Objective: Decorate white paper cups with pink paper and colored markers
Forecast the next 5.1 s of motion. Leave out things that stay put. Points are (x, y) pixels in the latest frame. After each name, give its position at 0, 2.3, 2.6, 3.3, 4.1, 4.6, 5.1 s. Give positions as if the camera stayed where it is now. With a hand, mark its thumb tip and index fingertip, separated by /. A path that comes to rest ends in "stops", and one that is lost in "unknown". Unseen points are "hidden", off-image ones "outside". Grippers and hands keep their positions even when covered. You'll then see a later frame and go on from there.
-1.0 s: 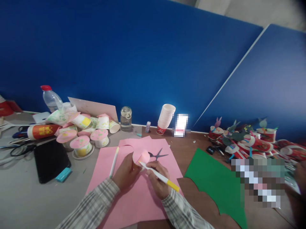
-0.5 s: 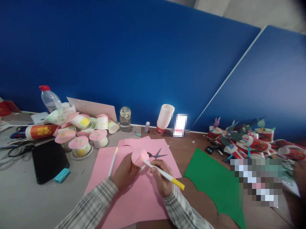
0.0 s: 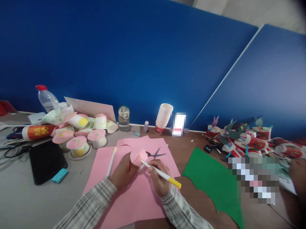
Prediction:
white marker with yellow end: (162, 174) hidden (157, 177) (149, 194) (148, 195) (149, 194) (156, 170)

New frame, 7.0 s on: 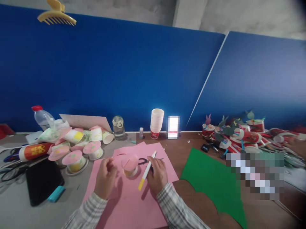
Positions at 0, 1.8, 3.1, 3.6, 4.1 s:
white marker with yellow end: (147, 171) (171, 155) (150, 175) (149, 179) (162, 155)
left hand: (117, 165)/(114, 159) (153, 213)/(151, 220) (141, 186)/(143, 190) (139, 192)/(140, 191) (127, 187)/(124, 169)
right hand: (150, 169)/(146, 157) (165, 155)/(162, 160) (151, 164)/(141, 179) (146, 168)/(141, 187) (162, 153)/(156, 154)

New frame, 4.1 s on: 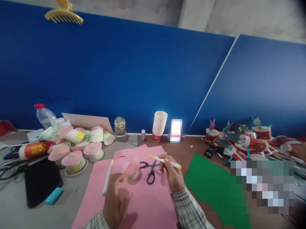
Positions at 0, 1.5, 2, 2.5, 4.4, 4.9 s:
white marker with yellow end: (165, 162) (148, 167) stops
blue and white glue stick: (143, 135) (143, 136) (151, 152) (145, 186) (145, 191) (145, 192)
left hand: (128, 193)/(125, 173) (133, 177)/(122, 161) (132, 187)/(119, 170) (145, 201)/(143, 189) unknown
right hand: (165, 158)/(158, 159) (141, 131)/(143, 128) (148, 150)/(148, 150) (145, 183)/(147, 186) (140, 191)/(148, 191) (141, 192)/(147, 191)

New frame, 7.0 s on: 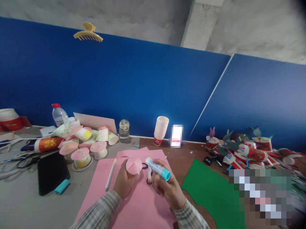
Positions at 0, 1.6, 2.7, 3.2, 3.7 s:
blue and white glue stick: (158, 169) hidden (155, 168) (156, 169) (139, 182)
left hand: (137, 174)/(131, 159) (137, 170)/(132, 160) (136, 170)/(132, 159) (130, 171)/(120, 156) (138, 179)/(137, 170)

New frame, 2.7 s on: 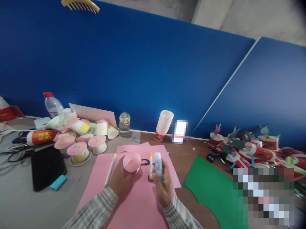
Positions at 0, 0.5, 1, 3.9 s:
blue and white glue stick: (158, 166) (159, 168) (141, 182) (141, 191)
left hand: (138, 168)/(133, 156) (132, 169)/(120, 153) (140, 180)/(139, 168) (145, 196)/(143, 185)
right hand: (154, 171)/(158, 159) (160, 170)/(155, 166) (139, 189)/(138, 179) (139, 210)/(135, 195)

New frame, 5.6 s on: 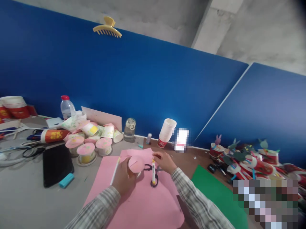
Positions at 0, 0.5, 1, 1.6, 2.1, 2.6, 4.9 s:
white marker with green end: (115, 171) (115, 171) (115, 171) (118, 160) (120, 160) (154, 209) (179, 167)
right hand: (153, 157)/(152, 155) (154, 172)/(148, 169) (154, 169)/(149, 168) (154, 169)/(149, 165) (161, 163)/(159, 154) unknown

